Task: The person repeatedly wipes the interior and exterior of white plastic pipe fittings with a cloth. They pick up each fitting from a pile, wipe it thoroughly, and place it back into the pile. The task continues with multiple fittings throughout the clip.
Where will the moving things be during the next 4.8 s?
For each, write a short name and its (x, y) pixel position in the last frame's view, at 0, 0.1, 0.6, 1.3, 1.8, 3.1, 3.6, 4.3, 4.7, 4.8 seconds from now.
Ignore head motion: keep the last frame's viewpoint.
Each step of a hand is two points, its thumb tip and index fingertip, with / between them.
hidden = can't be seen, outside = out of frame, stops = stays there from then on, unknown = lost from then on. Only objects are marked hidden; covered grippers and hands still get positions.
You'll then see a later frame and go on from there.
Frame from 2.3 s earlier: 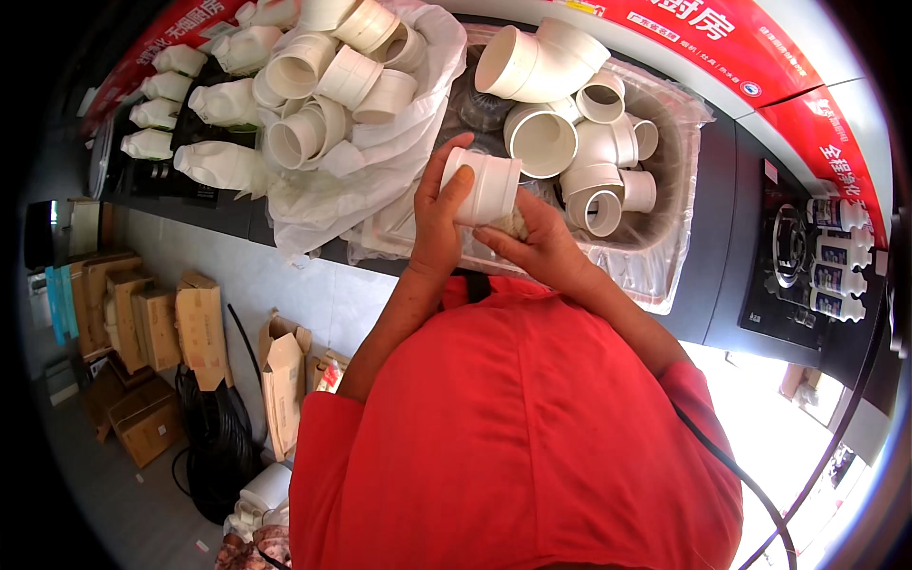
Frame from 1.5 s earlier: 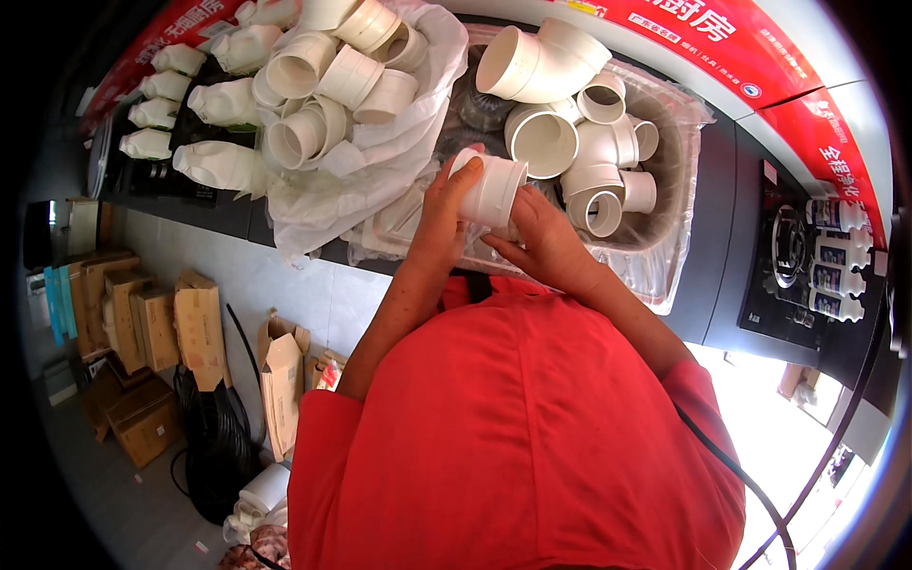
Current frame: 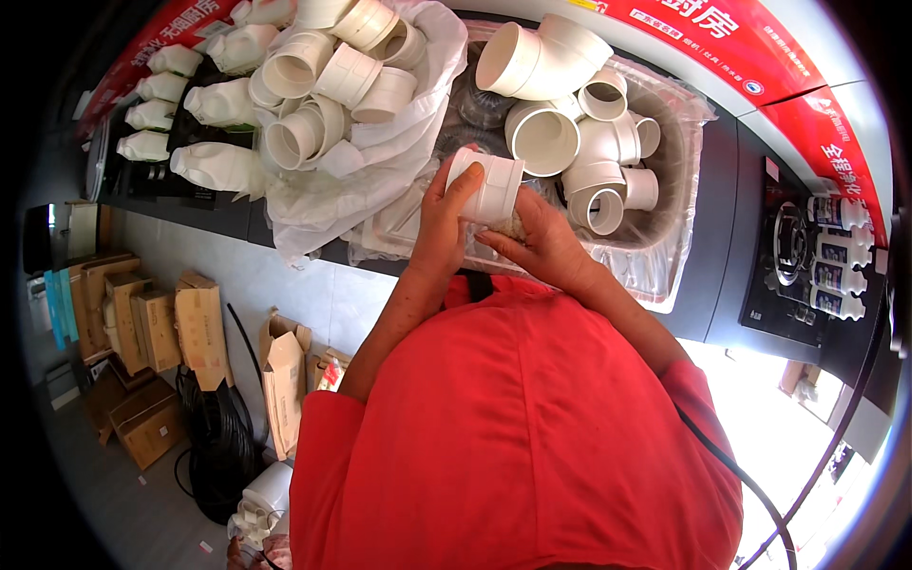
short white plastic pipe fitting: (484, 187) (488, 188) (491, 185) (490, 187) (491, 189) (495, 188) (490, 184) (490, 181) (500, 178) (503, 175)
beige wiping cloth: (509, 227) (507, 228) (520, 216) (520, 218) (516, 223) (520, 220) (512, 223) (517, 216) (525, 211) (525, 208)
right hand: (487, 237)/(494, 199) (488, 240)/(497, 203) (493, 226)/(490, 194) (489, 227)/(491, 197) (500, 246)/(500, 188) (496, 229)/(500, 192) (493, 235)/(496, 193) (493, 232)/(493, 190) (503, 225)/(500, 187) (505, 217)/(500, 182)

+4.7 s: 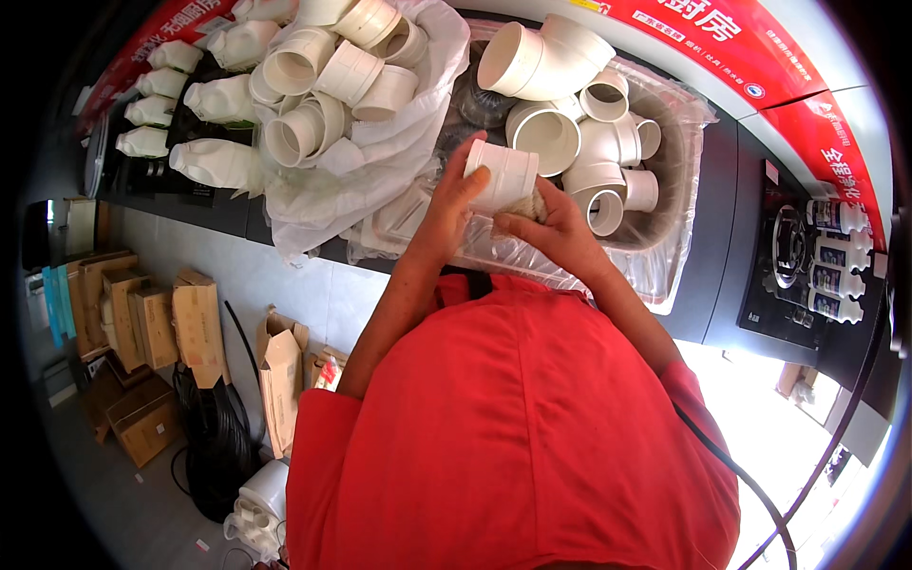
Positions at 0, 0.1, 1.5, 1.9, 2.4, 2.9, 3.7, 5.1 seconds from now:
short white plastic pipe fitting: (500, 178) (503, 175) (500, 181) (478, 187) (488, 175) (490, 182) (494, 177) (484, 187)
beige wiping cloth: (524, 211) (525, 208) (524, 212) (498, 225) (514, 205) (509, 217) (518, 208) (500, 227)
left hand: (483, 173)/(485, 141) (491, 176)/(483, 132) (491, 173)/(484, 141) (463, 161)/(471, 147) (474, 166)/(476, 136) stops
right hand: (502, 225)/(500, 187) (505, 217)/(500, 182) (500, 225)/(498, 190) (483, 238)/(488, 198) (489, 221)/(489, 182) (493, 228)/(494, 189) (493, 222)/(494, 183) (488, 234)/(493, 197)

